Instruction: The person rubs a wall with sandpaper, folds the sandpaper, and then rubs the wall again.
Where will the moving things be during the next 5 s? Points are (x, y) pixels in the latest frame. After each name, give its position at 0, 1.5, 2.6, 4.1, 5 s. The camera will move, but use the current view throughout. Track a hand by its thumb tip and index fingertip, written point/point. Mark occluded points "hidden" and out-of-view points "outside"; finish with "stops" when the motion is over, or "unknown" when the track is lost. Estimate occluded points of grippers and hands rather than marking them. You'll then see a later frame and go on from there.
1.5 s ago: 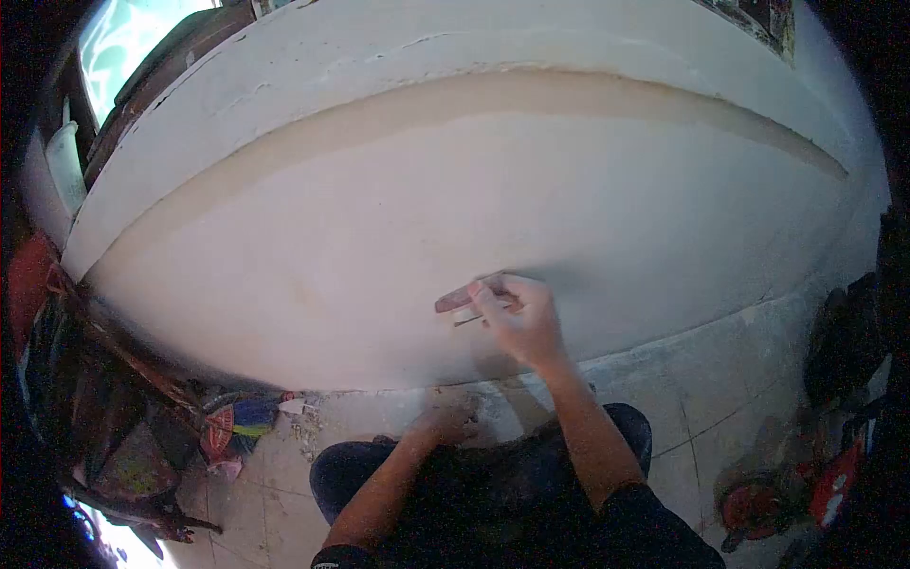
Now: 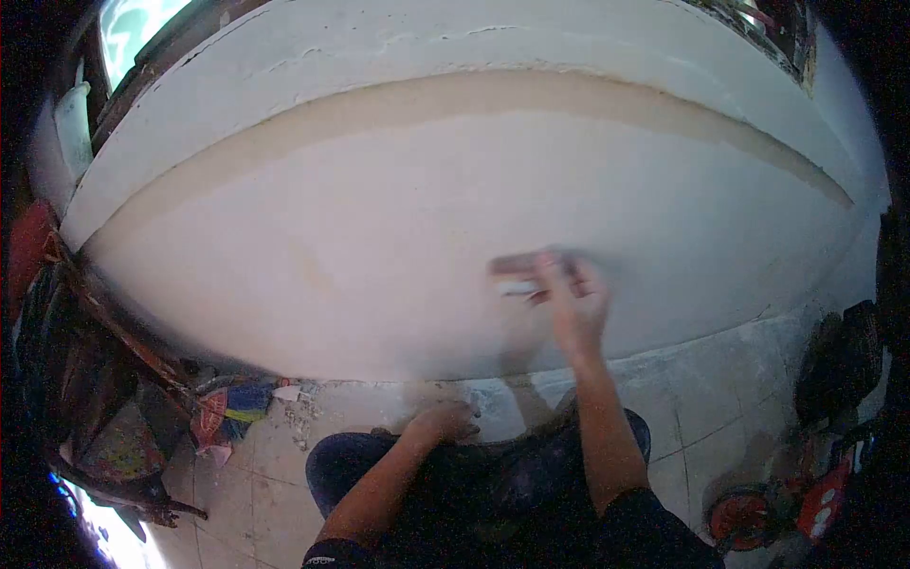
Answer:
folded reddish-brown sandpaper: (528, 272) (606, 258) (615, 255) (633, 242) (481, 259)
right hand: (549, 256)/(540, 258) (627, 240)/(613, 245) (639, 240)/(626, 236) (663, 230)/(635, 218) (521, 245)/(483, 245)

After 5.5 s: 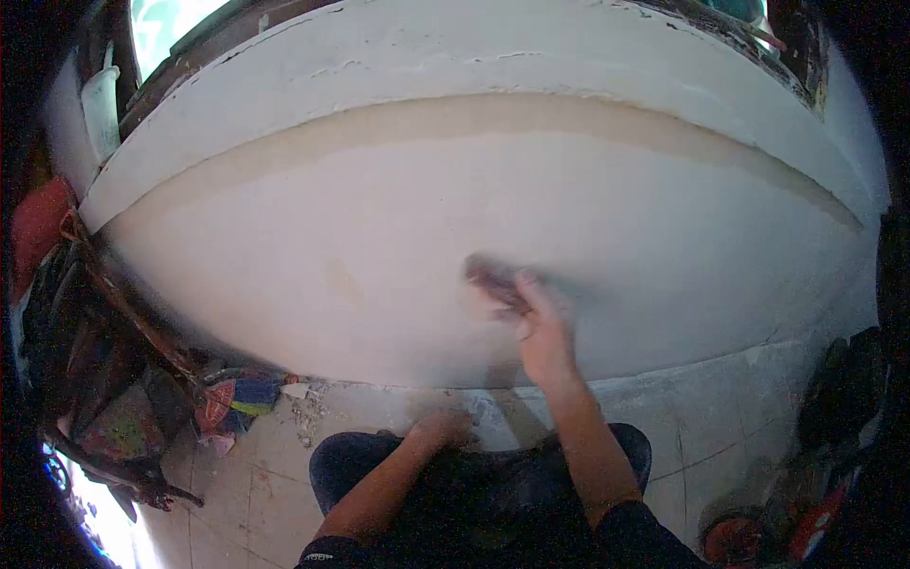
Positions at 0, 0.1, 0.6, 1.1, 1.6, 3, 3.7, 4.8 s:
folded reddish-brown sandpaper: (496, 280) (498, 280) (485, 293) (507, 282) (530, 278) (593, 273) (631, 266) (628, 264)
right hand: (524, 278)/(503, 271) (526, 275)/(507, 270) (510, 288)/(493, 282) (537, 276)/(517, 272) (552, 274)/(537, 267) (619, 258)/(605, 258) (659, 253)/(641, 252) (649, 250)/(628, 251)

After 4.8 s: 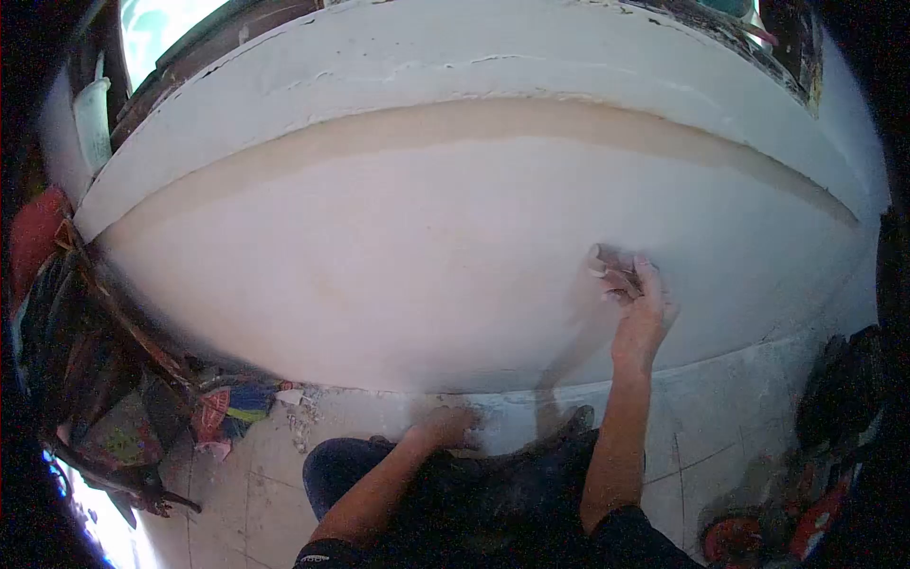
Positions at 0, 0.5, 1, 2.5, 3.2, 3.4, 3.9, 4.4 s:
folded reddish-brown sandpaper: (616, 269) (573, 267) (507, 294) (543, 306) (500, 325) (592, 279) (612, 273) (594, 282)
right hand: (637, 254)/(616, 255) (598, 254)/(584, 255) (530, 282)/(521, 284) (557, 294)/(546, 305) (504, 324)/(498, 331) (608, 267)/(589, 273) (633, 267)/(618, 264) (620, 274)/(605, 277)

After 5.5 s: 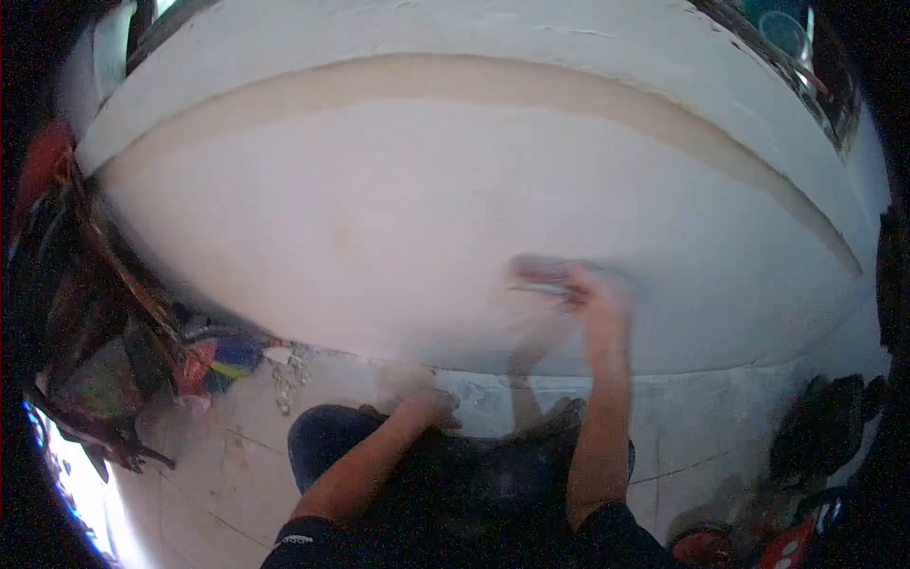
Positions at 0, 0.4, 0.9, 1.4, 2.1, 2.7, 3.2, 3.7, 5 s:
folded reddish-brown sandpaper: (547, 275) (483, 284) (490, 278) (508, 271) (515, 278) (537, 275) (501, 281) (514, 280) (595, 277)
right hand: (579, 267)/(557, 265) (520, 277)/(508, 276) (539, 271)/(520, 272) (535, 274)/(522, 274) (534, 276)/(523, 276) (569, 269)/(554, 272) (529, 272)/(516, 278) (544, 274)/(527, 275) (624, 270)/(608, 270)

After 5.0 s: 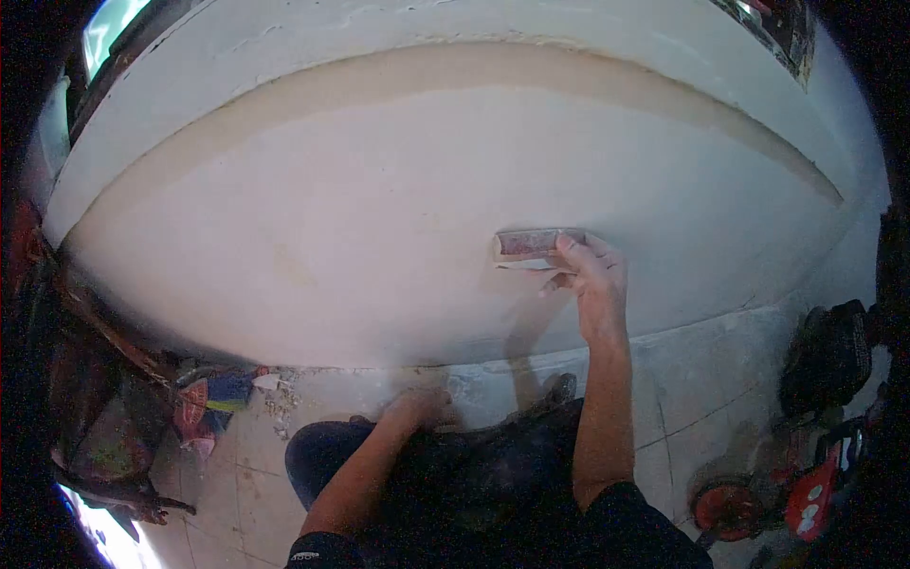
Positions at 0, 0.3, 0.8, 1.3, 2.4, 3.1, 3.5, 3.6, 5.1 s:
folded reddish-brown sandpaper: (536, 248) (498, 254) (483, 266) (489, 260) (489, 261) (499, 252) stops
right hand: (565, 234)/(550, 238) (520, 251)/(508, 251) (500, 276)/(493, 275) (498, 261)/(497, 259) (499, 259)/(501, 261) (503, 260)/(511, 250) (502, 256)/(510, 245) (502, 257)/(508, 245) (504, 255)/(507, 252)

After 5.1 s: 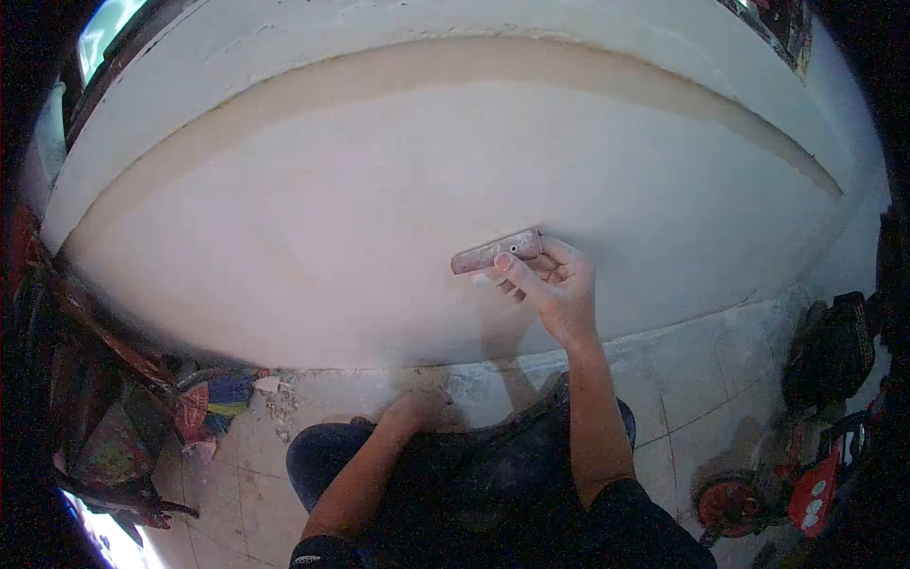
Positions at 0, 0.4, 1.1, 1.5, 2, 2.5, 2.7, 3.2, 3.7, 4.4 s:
folded reddish-brown sandpaper: (496, 253) (492, 268) (587, 230) (551, 234) (565, 229) (515, 246) (577, 237) (586, 238) (607, 234) (541, 240)
left hand: (452, 418)/(442, 396) (452, 413)/(441, 397) (452, 424)/(441, 407) (456, 423)/(445, 403) (455, 418)/(445, 390) (457, 423)/(439, 398) (455, 423)/(444, 407) (455, 425)/(448, 393) (466, 419)/(459, 386) (475, 412)/(483, 387)
right hand: (506, 258)/(509, 254) (493, 265)/(498, 264) (604, 217)/(578, 219) (565, 233)/(554, 233) (580, 226)/(568, 234) (528, 239)/(522, 244) (604, 230)/(592, 228) (605, 226)/(592, 224) (619, 216)/(605, 222) (551, 239)/(546, 237)

